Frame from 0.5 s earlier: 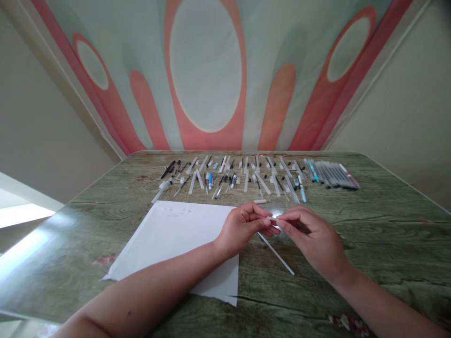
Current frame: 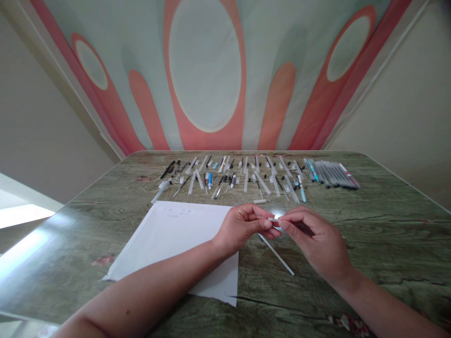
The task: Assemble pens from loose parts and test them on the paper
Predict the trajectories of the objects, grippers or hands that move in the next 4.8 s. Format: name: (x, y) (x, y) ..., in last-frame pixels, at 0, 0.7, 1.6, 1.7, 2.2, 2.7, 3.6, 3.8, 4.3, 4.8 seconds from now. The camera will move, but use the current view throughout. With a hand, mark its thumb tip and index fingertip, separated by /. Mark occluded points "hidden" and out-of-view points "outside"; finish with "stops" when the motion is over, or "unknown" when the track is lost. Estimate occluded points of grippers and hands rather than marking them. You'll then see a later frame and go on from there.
left hand: (275, 225)/(271, 220) (267, 213)/(266, 210) (275, 219)/(277, 213) (276, 222)/(278, 214) (275, 224)/(274, 214) (275, 225)/(273, 221) (273, 225)/(274, 217) (272, 224)/(270, 218) (273, 223)/(269, 218) (274, 221)/(273, 220)

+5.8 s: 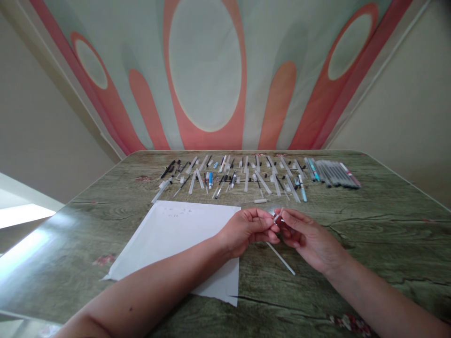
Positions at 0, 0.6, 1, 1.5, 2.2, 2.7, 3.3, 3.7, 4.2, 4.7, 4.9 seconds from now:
small translucent pen plunger: (277, 218) (278, 216) (277, 216) (278, 221) (277, 220) (276, 220) (272, 224) (271, 229) (271, 232) stops
left hand: (273, 220)/(272, 223) (275, 222)/(276, 225) (271, 219)/(274, 221) (275, 221)/(275, 223) (273, 222)/(275, 222) (274, 221)/(272, 220) (273, 225)/(271, 224) (269, 232)/(273, 231) (268, 232)/(273, 233) (262, 231)/(267, 231) (261, 233)/(265, 232)
right hand: (283, 216)/(275, 214) (282, 217)/(274, 214) (281, 220)/(276, 206) (284, 224)/(282, 218) (286, 224)/(282, 222) (284, 223)/(281, 223) (276, 227)/(274, 229) (275, 232)/(274, 235) (274, 236)/(274, 237) (325, 184)/(325, 185) (316, 183)/(319, 185)

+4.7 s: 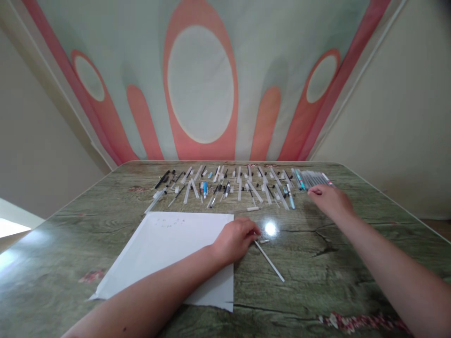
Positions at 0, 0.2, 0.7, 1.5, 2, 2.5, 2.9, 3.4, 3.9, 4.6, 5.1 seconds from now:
white pen refill: (268, 260) (268, 260) (268, 260) (278, 245) (282, 248) (274, 239) (274, 237) (274, 236) (273, 236) (279, 225) (282, 224)
clear pen barrel with white grip: (259, 207) (259, 207) (259, 207) (259, 207) (259, 207) (259, 207) (259, 207) (259, 207) (259, 207) (259, 207) (249, 204)
left hand: (256, 238)/(260, 238) (255, 240)/(259, 239) (253, 243)/(257, 244) (256, 231)/(259, 230) (266, 232)/(264, 227) (256, 217)/(253, 215) (254, 215)/(253, 216) (255, 217)/(254, 216) (259, 223)/(258, 221) (248, 216)/(252, 210) (249, 199)/(250, 204)
right hand: (311, 192)/(311, 194) (304, 192)/(306, 194) (306, 195)/(307, 197) (267, 229)/(267, 233) (265, 229)/(265, 234) (267, 232)/(267, 237) (268, 232)/(268, 236) (268, 230)/(268, 236) (267, 231)/(267, 235) (277, 221)/(275, 224) (279, 218)/(275, 221)

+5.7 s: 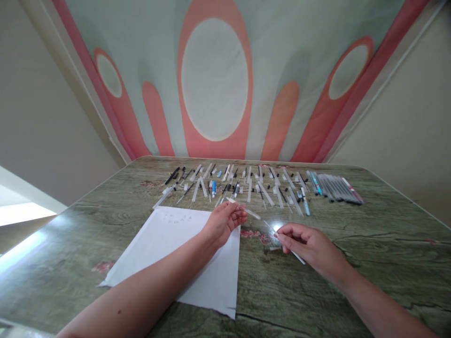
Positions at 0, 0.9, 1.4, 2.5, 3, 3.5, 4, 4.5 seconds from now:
white pen refill: (285, 243) (281, 244) (268, 225) (254, 236) (251, 245) (252, 255) stops
clear pen barrel with white grip: (244, 208) (256, 221) (249, 214) (252, 230) (252, 241) (257, 229) stops
small translucent pen plunger: (275, 248) (275, 248) (275, 248) (275, 248) (275, 248) (275, 248) (273, 246) (277, 235)
clear and pink pen top: hidden hidden hidden (280, 237) (270, 229) (267, 223) (259, 222) (264, 228)
left hand: (239, 204)/(237, 207) (256, 216)/(251, 218) (244, 209)/(240, 211) (254, 223)/(252, 211) (260, 233)/(260, 216) (283, 243)/(279, 235) (265, 225)/(259, 221) (269, 232)/(264, 226)
right hand: (279, 237)/(277, 241) (277, 236)/(275, 235) (287, 235)/(287, 243) (292, 237)/(285, 234) (286, 230)/(277, 224) (275, 233)/(268, 225) (275, 248)/(270, 245) (279, 236)/(278, 237)

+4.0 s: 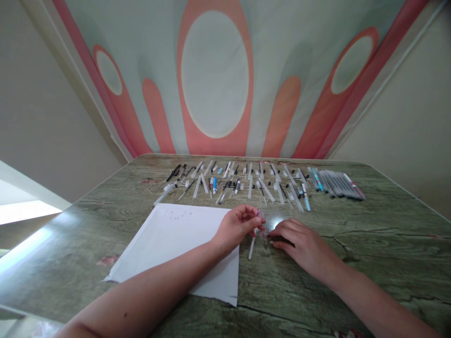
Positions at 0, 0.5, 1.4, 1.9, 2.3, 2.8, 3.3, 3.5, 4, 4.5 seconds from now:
small translucent pen plunger: (273, 240) (276, 230) (284, 227) (281, 232) (279, 232) (280, 234) (280, 235) (280, 234) (277, 231) (278, 227)
clear and pink pen top: (259, 217) (264, 223) (271, 224) (268, 225) (274, 233) (277, 238) (276, 242) (275, 243) (273, 236) (276, 232)
left hand: (264, 220)/(259, 216) (268, 226)/(263, 221) (272, 232)/(278, 217) (268, 227)/(273, 218) (271, 227)/(274, 233) (273, 232)/(283, 244) (275, 239)/(279, 248) (275, 242)/(281, 250) (273, 238)/(279, 243) (274, 238)/(277, 239)
right hand: (275, 243)/(270, 239) (278, 231)/(278, 232) (287, 230)/(285, 225) (286, 232)/(285, 229) (286, 235)/(286, 233) (286, 233)/(286, 231) (284, 235)/(282, 232) (283, 233)/(281, 228) (282, 234)/(279, 233) (282, 230)/(275, 220)

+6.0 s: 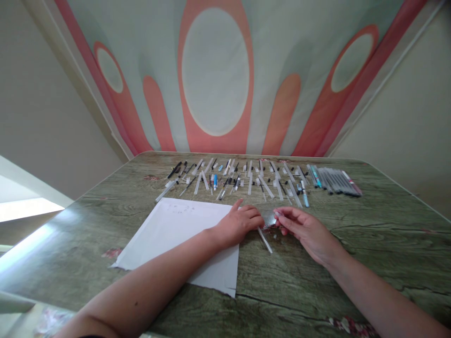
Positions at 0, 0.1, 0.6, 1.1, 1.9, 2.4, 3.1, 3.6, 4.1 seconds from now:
white pen refill: (264, 238) (267, 233) (262, 211) (262, 210) (263, 214) (263, 217) stops
clear pen barrel with white grip: (262, 236) (265, 231) (260, 211) (260, 210) (262, 214) (263, 217) stops
clear and pink pen top: (276, 216) (275, 216) (282, 210) (282, 209) (281, 212) (280, 213) (275, 217) stops
left hand: (259, 228)/(264, 229) (260, 226)/(263, 227) (252, 211)/(254, 210) (252, 209)/(254, 208) (252, 213)/(258, 214) (257, 216)/(262, 219) (257, 216)/(255, 225) (258, 219)/(261, 223) (258, 217)/(260, 217)
right hand: (280, 219)/(275, 212) (281, 218)/(275, 213) (287, 213)/(281, 210) (287, 213)/(282, 210) (285, 216)/(280, 212) (285, 214)/(281, 212) (280, 221)/(277, 218) (281, 221)/(278, 219) (280, 221)/(276, 223)

